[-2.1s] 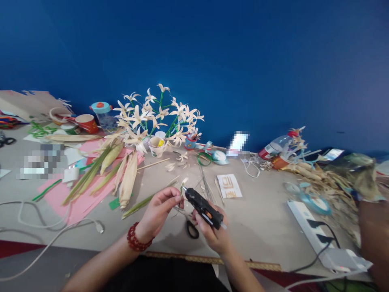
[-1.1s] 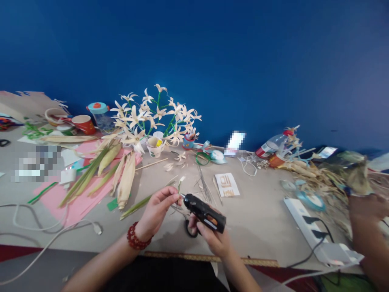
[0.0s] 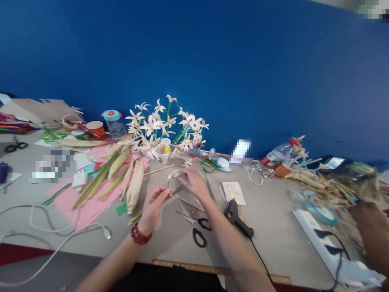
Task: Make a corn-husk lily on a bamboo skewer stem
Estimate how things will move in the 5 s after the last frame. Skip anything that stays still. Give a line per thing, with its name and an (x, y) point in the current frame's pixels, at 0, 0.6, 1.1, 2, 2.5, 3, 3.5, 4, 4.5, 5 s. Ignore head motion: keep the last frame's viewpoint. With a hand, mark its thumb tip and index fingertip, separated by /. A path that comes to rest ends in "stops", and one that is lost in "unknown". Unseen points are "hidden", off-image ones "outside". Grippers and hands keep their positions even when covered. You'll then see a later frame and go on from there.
partly made corn-husk lily: (170, 181) (169, 181) (180, 191) (187, 193) (188, 194) (190, 196) (193, 198) (193, 198) (193, 198) (189, 200)
white corn-husk petal: hidden (180, 186) (188, 200) (195, 203) (194, 204) (200, 199) (200, 197) stops
left hand: (169, 190)/(169, 192) (170, 191)/(169, 192) (179, 200)/(180, 203) (185, 203)/(185, 207) (187, 204)/(187, 207) (189, 205)/(189, 210) (192, 207)/(191, 211) (193, 208)/(191, 212) stops
right hand: (181, 179)/(182, 177) (186, 185)/(187, 187) (193, 201)/(192, 203) (201, 204)/(198, 205) (196, 204)/(197, 202) (199, 200)/(201, 202) (199, 196)/(199, 199) (199, 194)/(199, 197) (198, 195)/(200, 198) (200, 199)/(199, 203)

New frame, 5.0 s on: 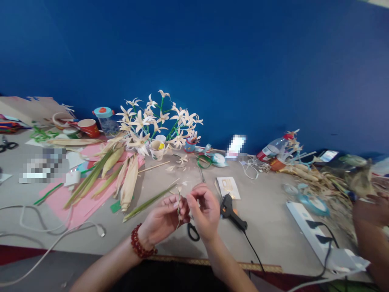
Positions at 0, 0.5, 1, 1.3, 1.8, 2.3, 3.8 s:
partly made corn-husk lily: (180, 195) (184, 194) (184, 194) (183, 195) (182, 194) (181, 190) (168, 180)
white corn-husk petal: (189, 191) (187, 193) (191, 192) (190, 191) (189, 188) (187, 185) (174, 175)
left hand: (182, 203)/(180, 209) (182, 205)/(182, 207) (179, 202)/(182, 200) (178, 201)/(182, 200) (179, 200)/(182, 199) (178, 198)/(181, 199) (168, 189)/(168, 191)
right hand: (190, 193)/(190, 198) (189, 200)/(189, 202) (189, 200)/(186, 198) (188, 201)/(184, 200) (187, 201)/(183, 199) (190, 198)/(186, 194) (193, 204)/(192, 205)

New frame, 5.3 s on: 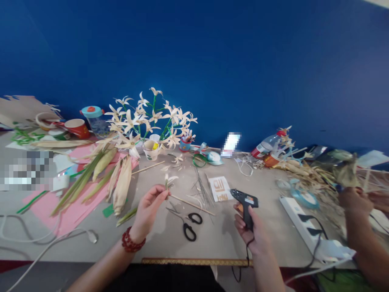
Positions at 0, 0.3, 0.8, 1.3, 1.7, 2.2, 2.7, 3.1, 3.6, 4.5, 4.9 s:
black hot glue gun: (246, 203) (249, 208) (201, 218) (195, 214) (194, 215) (194, 218) (194, 220) (194, 222) (195, 221) (222, 204) (220, 205)
partly made corn-husk lily: (167, 182) (170, 184) (177, 189) (178, 190) (177, 190) (176, 190) (177, 190) (177, 191) (177, 190) (159, 185) (154, 179)
white corn-husk petal: (173, 178) (176, 180) (183, 185) (184, 185) (183, 185) (183, 186) (183, 186) (183, 186) (183, 185) (166, 180) (160, 175)
left hand: (166, 192)/(166, 194) (169, 193)/(169, 197) (175, 198)/(174, 202) (176, 199)/(174, 204) (175, 199)/(174, 204) (176, 200)/(173, 205) (175, 201)/(174, 205) (175, 201)/(174, 205) (176, 201)/(174, 206) (158, 193)/(158, 197) (154, 188)/(153, 191)
right hand: (247, 207)/(239, 206) (238, 215)/(237, 213) (193, 221)/(192, 221) (190, 219)/(190, 219) (190, 218)/(192, 221) (190, 219)/(193, 222) (189, 221)/(192, 224) (190, 221)/(192, 224) (190, 221)/(192, 224) (224, 213)/(224, 203) (224, 199)/(223, 193)

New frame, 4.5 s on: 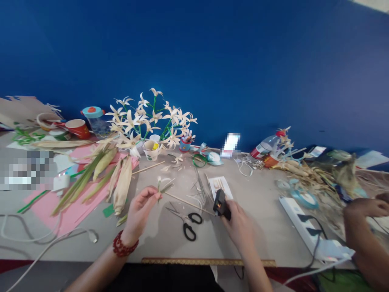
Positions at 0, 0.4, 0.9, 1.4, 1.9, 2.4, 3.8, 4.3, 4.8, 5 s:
black hot glue gun: (221, 204) (220, 203) (225, 210) stops
partly made corn-husk lily: (159, 184) (154, 179) (150, 179) (159, 183) (172, 188) (178, 191) stops
white corn-husk petal: (165, 179) (160, 175) (155, 175) (164, 180) hidden hidden hidden hidden hidden hidden
white corn-husk petal: hidden hidden hidden (175, 187) (191, 196) (187, 195) (185, 186) stops
left hand: (158, 193)/(158, 196) (154, 188)/(153, 190) (150, 189)/(150, 191) (157, 192)/(158, 197) (170, 198)/(169, 204) (176, 201)/(175, 206) stops
right hand: (224, 213)/(223, 203) (224, 198)/(223, 192) (167, 170)/(165, 172) (177, 187)/(175, 184) (193, 197)/(192, 195) (186, 192)/(185, 192) (185, 194)/(194, 174) (181, 191)/(188, 172) stops

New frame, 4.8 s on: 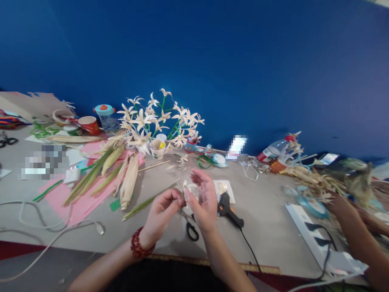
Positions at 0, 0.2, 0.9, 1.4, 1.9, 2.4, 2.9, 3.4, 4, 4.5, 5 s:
black hot glue gun: (229, 210) (229, 210) (229, 210) (229, 210) (229, 210) (229, 210) (229, 210) (229, 210) (229, 208) (253, 196) (227, 197)
partly made corn-husk lily: (184, 191) (184, 191) (182, 190) (185, 200) (188, 196) (181, 200) (164, 184) (163, 178) (172, 185) (174, 186) (172, 180)
white corn-husk petal: (191, 187) (191, 187) (190, 187) (191, 208) (198, 196) (189, 202) (172, 184) (170, 176) (178, 183) (181, 186) (177, 179)
left hand: (182, 200)/(181, 204) (182, 200)/(181, 204) (181, 198)/(182, 200) (182, 204)/(185, 206) (183, 203)/(187, 202) (176, 202)/(178, 204) (161, 188)/(162, 187) (160, 187)/(161, 185) (167, 193)/(168, 193) (169, 194)/(170, 195) (169, 189)/(169, 190)
right hand: (188, 190)/(196, 171) (188, 190)/(195, 171) (203, 197)/(197, 196) (187, 207)/(186, 201) (184, 207)/(184, 205) (182, 206)/(180, 202) (201, 205)/(198, 201) (211, 197)/(207, 195) (229, 216)/(228, 207) (251, 198)/(243, 196) (222, 201)/(213, 202)

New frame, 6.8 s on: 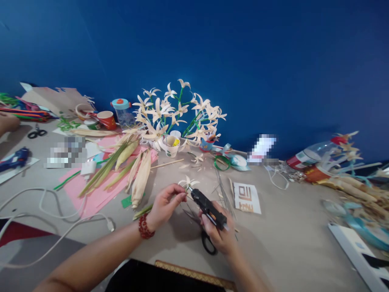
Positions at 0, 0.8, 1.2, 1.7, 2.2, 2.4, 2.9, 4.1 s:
black hot glue gun: (208, 208) (208, 210) (208, 210) (227, 210) (252, 229) stops
partly made corn-husk lily: (188, 185) (188, 185) (187, 184) (178, 174) (174, 168) (174, 170) (173, 171) (189, 191)
left hand: (184, 194)/(185, 195) (184, 194)/(185, 195) (184, 193)/(184, 196) (177, 185)/(177, 187) (172, 181)/(172, 183) (172, 182)/(173, 184) (171, 182)/(172, 185) (186, 199)/(186, 201)
right hand: (204, 215)/(202, 216) (203, 215)/(202, 218) (203, 214)/(203, 218) (228, 220)/(226, 210) (260, 221)/(259, 214) (225, 189)/(224, 191) (186, 168)/(184, 169) (192, 198)/(193, 198)

